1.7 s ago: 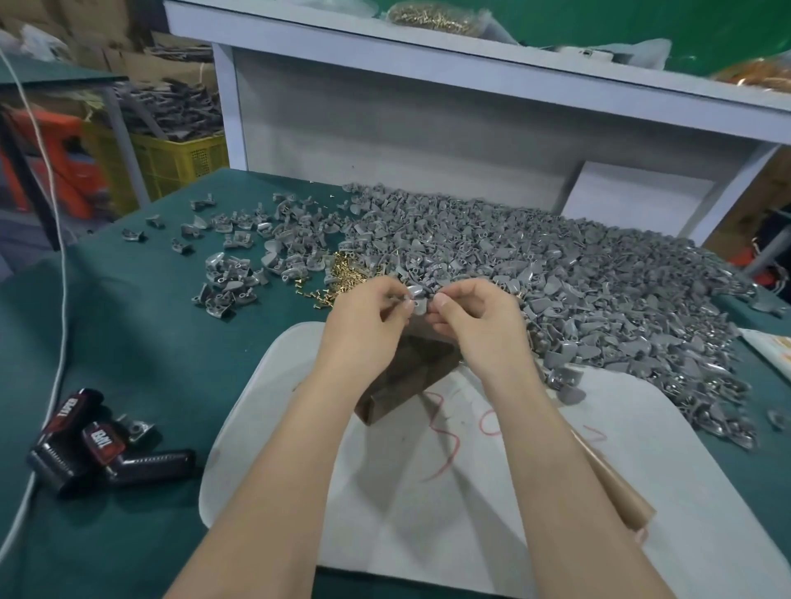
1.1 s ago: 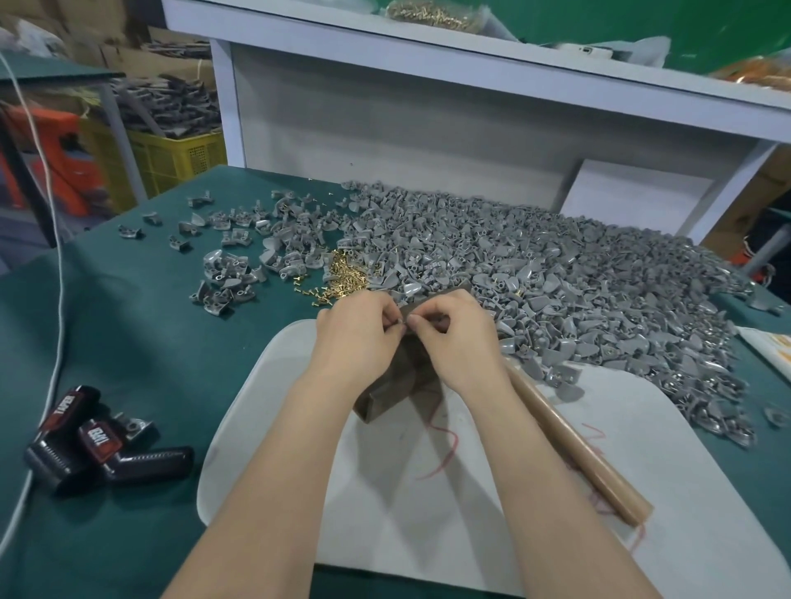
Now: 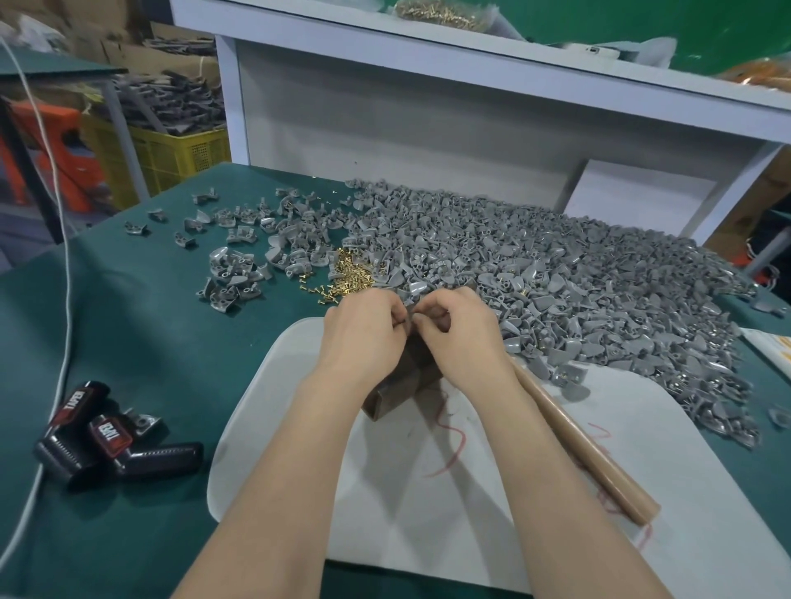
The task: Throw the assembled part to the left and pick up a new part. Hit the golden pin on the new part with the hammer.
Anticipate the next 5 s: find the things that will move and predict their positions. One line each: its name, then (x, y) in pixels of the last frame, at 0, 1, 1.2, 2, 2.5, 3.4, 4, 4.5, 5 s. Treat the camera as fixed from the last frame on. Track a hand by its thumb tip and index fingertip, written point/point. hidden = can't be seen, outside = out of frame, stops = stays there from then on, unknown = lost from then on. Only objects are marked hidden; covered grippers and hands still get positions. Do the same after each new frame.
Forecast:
wooden-handled hammer: (556, 417) (556, 417) (556, 417) (495, 287) (522, 269) (466, 322) (517, 369) stops
left hand: (402, 320)/(409, 323) (404, 318)/(404, 324) (402, 319)/(402, 325) (409, 318)/(406, 323) (406, 320)/(407, 328) (405, 314)/(407, 318) (302, 266)/(297, 247) (301, 272)/(294, 255) (284, 276)/(275, 257)
right hand: (416, 315)/(409, 311) (418, 308)/(415, 315) (420, 306)/(417, 311) (491, 307)/(492, 281) (505, 303)/(497, 238) (466, 327)/(463, 316) (390, 246)/(382, 213) (352, 256)/(343, 261) (327, 309)/(316, 296)

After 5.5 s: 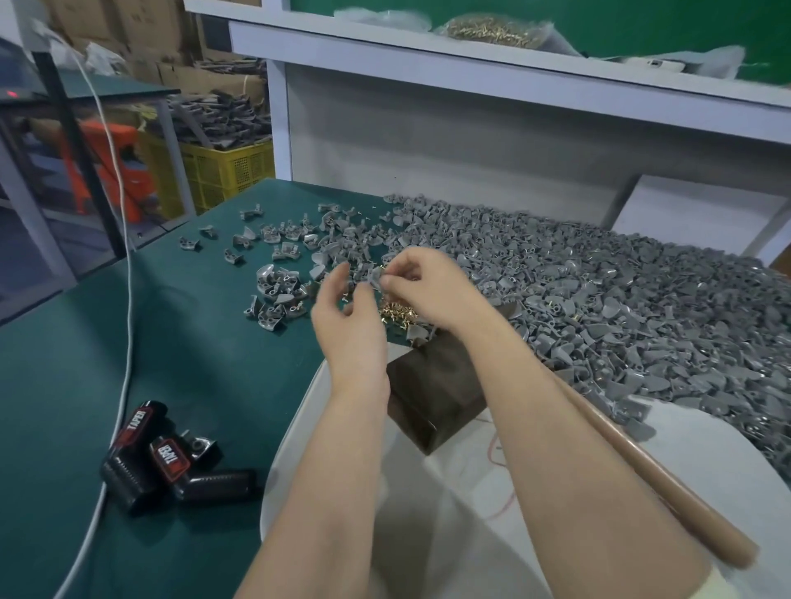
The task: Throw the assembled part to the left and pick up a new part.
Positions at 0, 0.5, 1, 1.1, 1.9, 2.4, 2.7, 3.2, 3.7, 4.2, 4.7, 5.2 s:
small grey metal part: (376, 279) (375, 264) (382, 265) (382, 265) (471, 351) (479, 316) (481, 317) (473, 352) (466, 350) (464, 350) stops
left hand: (361, 281)/(353, 256) (371, 274)/(369, 269) (384, 264)/(382, 267) (384, 265)/(382, 267) (461, 342)/(460, 345) (476, 321)/(485, 327) (475, 313)/(484, 326) (460, 346)/(459, 347) (459, 347)/(462, 347) (455, 347)/(460, 345) (459, 344)/(459, 349) (450, 344)/(452, 347)
right hand: (379, 280)/(381, 281) (399, 325)/(398, 319) (384, 320)/(374, 312) (381, 314)/(375, 312) (492, 348)/(492, 341) (487, 326)/(482, 313) (487, 320)/(477, 316) (481, 330)/(484, 332) (471, 346)/(470, 348) (469, 349)/(469, 350) (473, 339)/(467, 344) (481, 334)/(470, 337)

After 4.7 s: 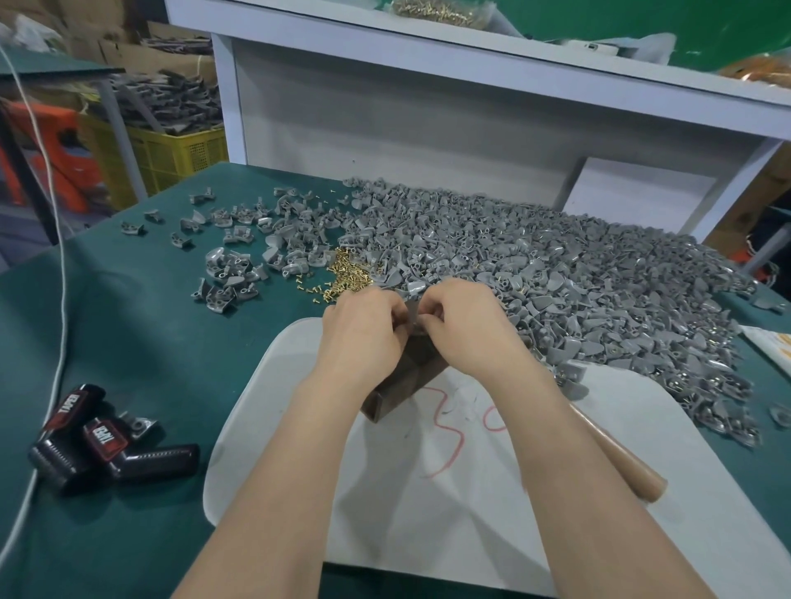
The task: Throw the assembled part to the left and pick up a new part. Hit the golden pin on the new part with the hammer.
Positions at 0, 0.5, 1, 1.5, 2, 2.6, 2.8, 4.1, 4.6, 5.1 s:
wooden-handled hammer: (588, 427) (588, 427) (588, 427) (588, 427) (588, 427) (588, 427) (588, 427) (463, 323) (488, 271) (465, 311)
right hand: (421, 312)/(415, 317) (428, 307)/(417, 310) (422, 311)/(416, 319) (415, 313)/(413, 315) (421, 317)/(417, 321) (418, 311)/(418, 315) (418, 310)/(419, 312) (466, 322)/(436, 274) (493, 289)/(478, 230) (467, 321)/(442, 280)

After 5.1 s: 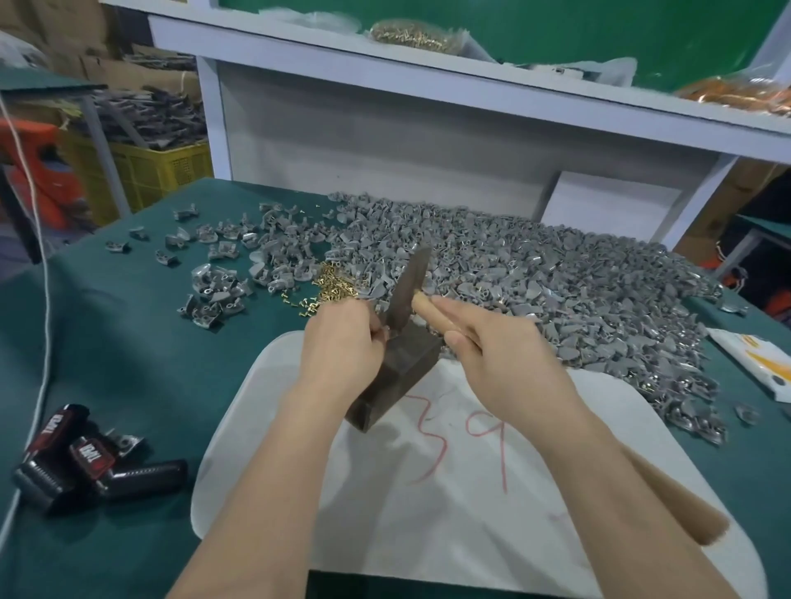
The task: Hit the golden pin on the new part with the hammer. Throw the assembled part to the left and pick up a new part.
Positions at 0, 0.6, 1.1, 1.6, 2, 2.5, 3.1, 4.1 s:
wooden-handled hammer: (442, 321) (460, 322) (536, 432) stops
small grey metal part: (391, 332) (403, 320) hidden hidden hidden hidden hidden hidden
small grey metal part: hidden hidden hidden hidden (362, 270) (292, 259) (334, 260) (395, 330)
left hand: (377, 327)/(379, 330) (389, 316)/(394, 319) (264, 272)/(255, 243) (250, 274)/(234, 252) (370, 279)/(368, 260) (293, 266)/(285, 261) (326, 260)/(324, 258) (393, 328)/(394, 333)
right hand: (447, 331)/(423, 292) (427, 306)/(426, 294) (289, 285)/(279, 269) (259, 278)/(258, 276) (364, 257)/(367, 264) (331, 306)/(329, 298) (356, 263)/(344, 268) (399, 328)/(395, 328)

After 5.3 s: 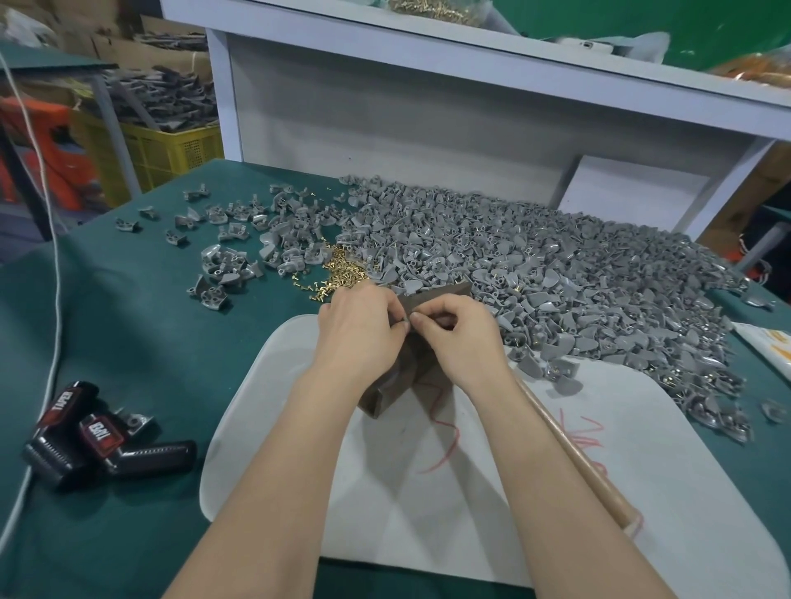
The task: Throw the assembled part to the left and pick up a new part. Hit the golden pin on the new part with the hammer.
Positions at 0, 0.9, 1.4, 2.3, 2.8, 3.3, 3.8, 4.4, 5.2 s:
wooden-handled hammer: (551, 422) (551, 422) (551, 422) (480, 293) (415, 275) (418, 275) (419, 275) (485, 273) (467, 313)
right hand: (411, 315)/(409, 315) (419, 308)/(416, 310) (416, 303)/(413, 301) (481, 307)/(475, 278) (405, 305)/(403, 306) (411, 302)/(404, 294) (410, 304)/(406, 286) (485, 291)/(473, 233) (469, 319)/(442, 270)

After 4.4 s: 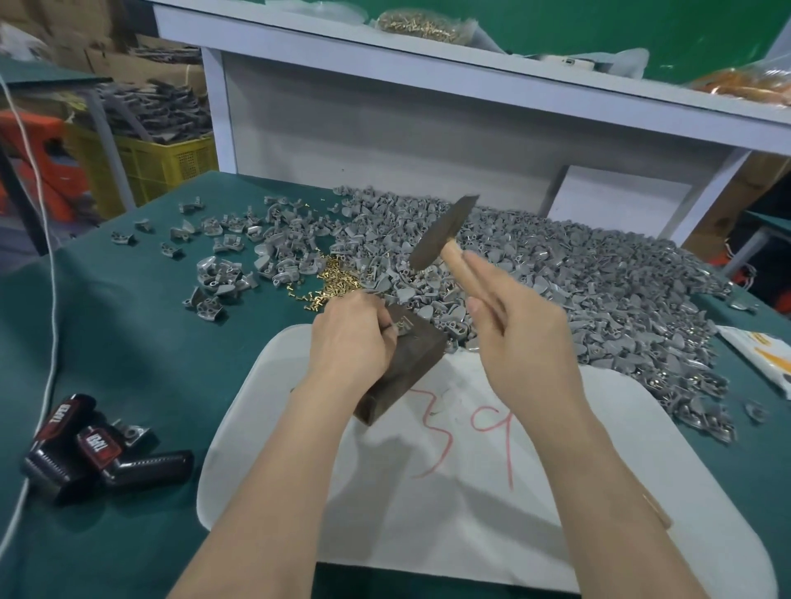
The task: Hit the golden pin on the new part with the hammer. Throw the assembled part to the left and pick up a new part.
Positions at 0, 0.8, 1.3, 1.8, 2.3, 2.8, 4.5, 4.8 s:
wooden-handled hammer: (472, 283) (456, 321) (471, 306) (485, 345) (501, 386) stops
small grey metal part: (403, 325) (400, 327) (399, 324) (396, 296) hidden hidden hidden hidden
left hand: (390, 323)/(391, 330) (388, 322)/(388, 336) (383, 319)/(388, 327) (381, 298)/(385, 288) (263, 284)/(253, 271) (262, 287)/(250, 275) (294, 252)/(280, 244) (299, 256)/(293, 232)
right hand: (474, 299)/(461, 244) (459, 327)/(432, 280) (465, 308)/(465, 288) (406, 287)/(398, 280) (299, 288)/(269, 270) (293, 284)/(292, 271) unknown

